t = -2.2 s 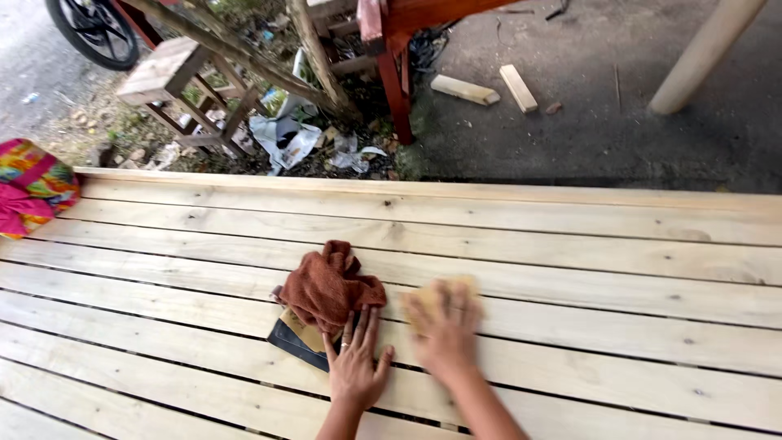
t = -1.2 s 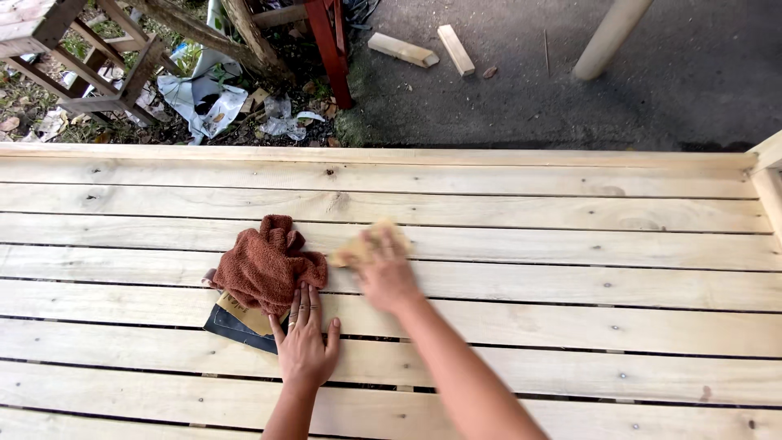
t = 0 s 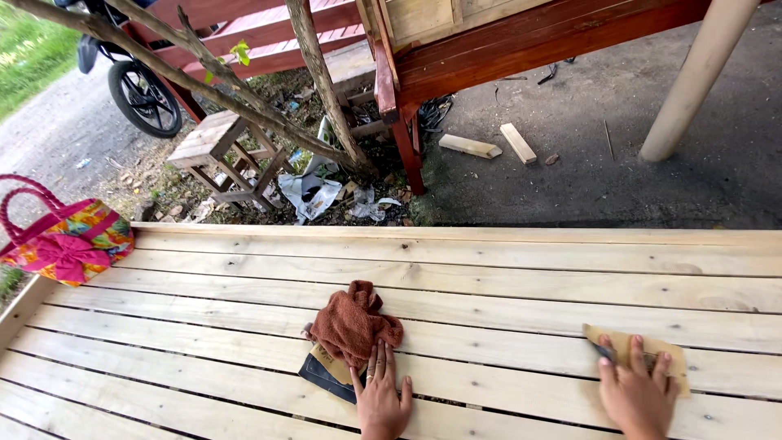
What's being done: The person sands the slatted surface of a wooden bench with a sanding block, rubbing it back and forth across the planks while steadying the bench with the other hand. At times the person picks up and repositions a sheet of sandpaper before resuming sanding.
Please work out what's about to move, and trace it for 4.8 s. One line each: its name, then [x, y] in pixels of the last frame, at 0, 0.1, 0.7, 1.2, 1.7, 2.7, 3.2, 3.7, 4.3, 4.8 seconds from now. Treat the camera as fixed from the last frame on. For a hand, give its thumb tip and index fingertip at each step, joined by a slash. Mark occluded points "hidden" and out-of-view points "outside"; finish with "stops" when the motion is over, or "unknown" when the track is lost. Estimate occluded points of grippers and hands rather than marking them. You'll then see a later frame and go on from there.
folded tan and black sandpaper: [635, 357] [567, 349] [498, 311] [528, 302] [547, 279] [539, 240] [437, 158] [473, 192] [495, 213] [375, 275]
brown cloth bundled with spare sandpaper: [351, 335] [351, 335] [355, 325] [356, 324] [428, 319] [674, 364] stops
left hand: [406, 379]/[383, 343] [408, 376]/[384, 340] [375, 340]/[316, 330] [378, 333]/[345, 301] [424, 324]/[419, 296] [489, 300]/[463, 281] [330, 268]/[309, 239] [321, 327]/[300, 296] [337, 314]/[311, 294] [306, 325]/[285, 313]
right hand: [597, 355]/[598, 330] [536, 360]/[541, 331] [511, 289]/[489, 294] [545, 283]/[522, 289] [572, 263]/[546, 273] [549, 227]/[527, 255] [392, 232]/[399, 207] [363, 239]/[387, 222] [479, 230]/[472, 212] [368, 300]/[356, 286]

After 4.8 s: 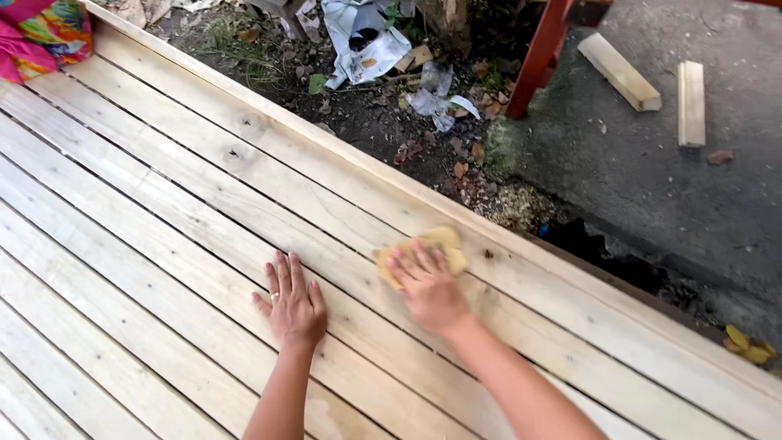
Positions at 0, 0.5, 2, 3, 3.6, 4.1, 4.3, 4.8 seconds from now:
folded tan and black sandpaper: [422, 257] [444, 268] [605, 381] hidden [478, 238] [550, 293] [474, 241] [541, 285]
left hand: [315, 283]/[291, 253] [315, 290]/[292, 260] [334, 282]/[298, 247] [363, 268]/[341, 229] stops
right hand: [402, 288]/[392, 259] [446, 305]/[420, 280] [564, 366]/[586, 339] [596, 323]/[625, 304] [432, 216]/[434, 187] [502, 253]/[520, 226] [432, 224]/[437, 196] [488, 250]/[506, 226]

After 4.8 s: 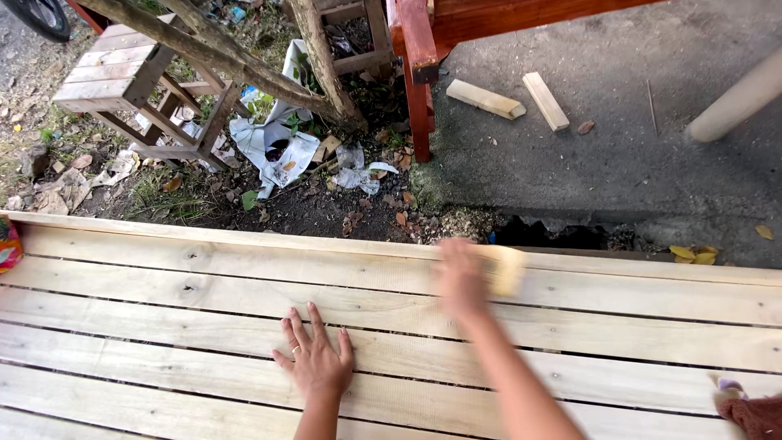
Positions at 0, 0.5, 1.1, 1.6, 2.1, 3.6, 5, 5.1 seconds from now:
folded tan and black sandpaper: [492, 269] [611, 278] [489, 244] [468, 246] [644, 264] [547, 255] [599, 316] [543, 312]
right hand: [438, 260]/[443, 235] [558, 266]/[553, 241] [439, 272]/[431, 256] [424, 260]/[418, 251] [597, 268]/[595, 251] [522, 240]/[507, 245] [557, 296]/[571, 276] [495, 299]/[508, 271]

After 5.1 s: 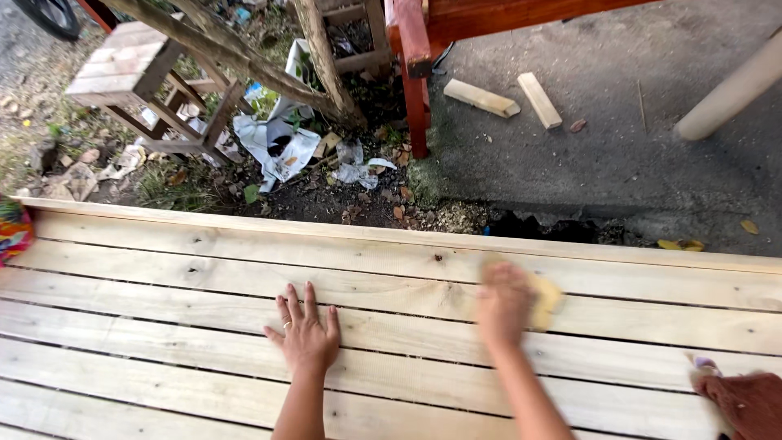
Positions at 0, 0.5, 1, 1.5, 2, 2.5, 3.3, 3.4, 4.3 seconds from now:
folded tan and black sandpaper: [528, 296] [465, 270] [389, 270] [566, 269] [439, 272] [439, 268] [455, 277] [454, 275] [447, 272]
right hand: [484, 284]/[496, 258] [425, 288]/[415, 266] [354, 286]/[347, 268] [569, 283]/[569, 267] [444, 262]/[443, 262] [443, 263]/[438, 262] [458, 273]/[456, 277] [468, 274]/[460, 274] [461, 270]/[456, 270]

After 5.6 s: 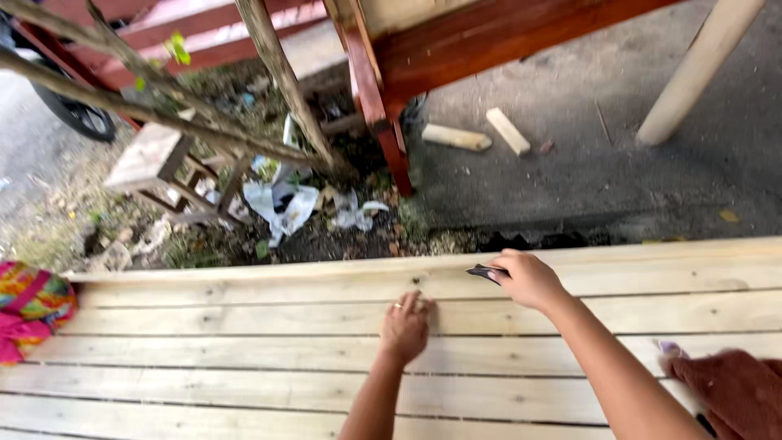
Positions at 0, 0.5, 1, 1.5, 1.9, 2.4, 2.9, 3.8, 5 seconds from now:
folded tan and black sandpaper: [487, 273] [453, 295] [442, 296] [453, 298] [453, 303] [467, 300] [461, 303] [432, 303] [458, 294]
left hand: [422, 317]/[431, 294] [385, 330]/[360, 304] stops
right hand: [491, 273]/[489, 267] [460, 293]/[461, 296] [455, 293]/[455, 295] [448, 295]/[447, 300] [437, 300]/[435, 301] [450, 300]/[441, 303] [443, 301]/[428, 303] [417, 303]/[408, 303] [413, 302]/[409, 303]

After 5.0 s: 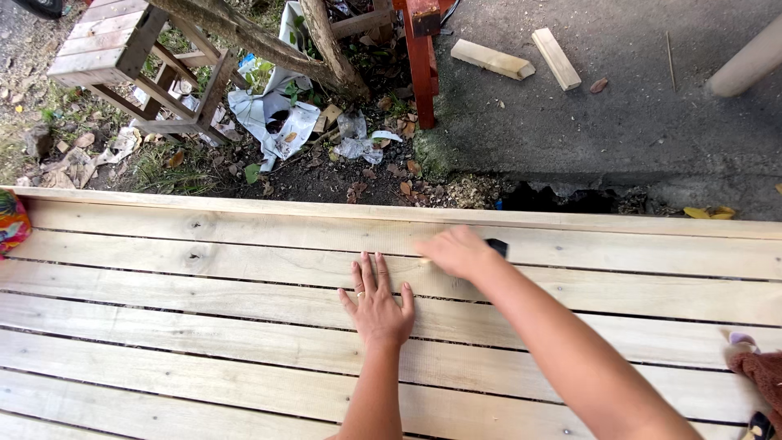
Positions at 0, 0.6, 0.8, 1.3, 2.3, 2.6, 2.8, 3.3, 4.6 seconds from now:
folded tan and black sandpaper: [486, 249] [564, 259] [588, 239] [414, 253] [507, 260] [505, 261] [509, 259] [324, 276] [384, 249]
left hand: [403, 285]/[375, 252] [403, 284]/[375, 252] [403, 284]/[375, 252] [388, 285]/[365, 256] [367, 243]/[329, 232] [428, 254]/[420, 221] [306, 273]/[274, 251] [295, 302]/[264, 276] [299, 295]/[268, 276]
right hand: [433, 253]/[428, 254] [549, 224]/[549, 218] [609, 231]/[610, 218] [398, 286]/[384, 258] [473, 277]/[501, 244] [474, 283]/[508, 247] [474, 280]/[507, 244] [326, 301]/[312, 264] [367, 276]/[363, 247]

